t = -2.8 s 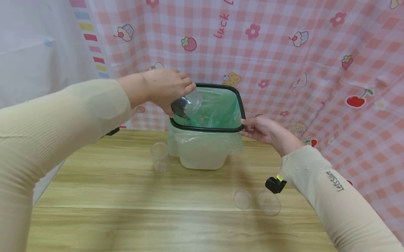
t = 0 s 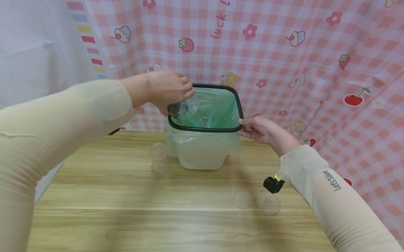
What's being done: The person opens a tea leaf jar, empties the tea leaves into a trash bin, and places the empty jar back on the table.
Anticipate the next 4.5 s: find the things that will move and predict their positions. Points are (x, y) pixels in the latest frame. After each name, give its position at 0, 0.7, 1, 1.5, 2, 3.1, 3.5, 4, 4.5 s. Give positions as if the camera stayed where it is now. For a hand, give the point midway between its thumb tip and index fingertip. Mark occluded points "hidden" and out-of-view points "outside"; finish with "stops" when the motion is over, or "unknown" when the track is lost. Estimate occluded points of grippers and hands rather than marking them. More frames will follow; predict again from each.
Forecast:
clear plastic tea jar: (181, 103) (181, 103) (181, 102) (181, 102) (184, 100) (186, 105) (182, 107) (173, 104) (150, 105)
left hand: (181, 104) (181, 106) (181, 105) (181, 104) (184, 104) (192, 105) (184, 107) (173, 104) (152, 107)

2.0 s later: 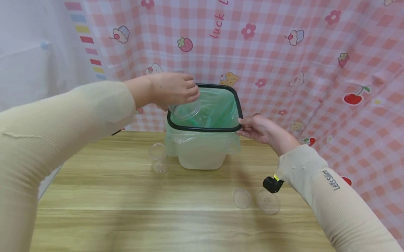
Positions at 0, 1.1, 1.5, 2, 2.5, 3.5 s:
clear plastic tea jar: (183, 100) (185, 105) (181, 107) (172, 104) (149, 105) (127, 154)
left hand: (183, 104) (191, 105) (183, 107) (172, 104) (151, 107) (131, 153)

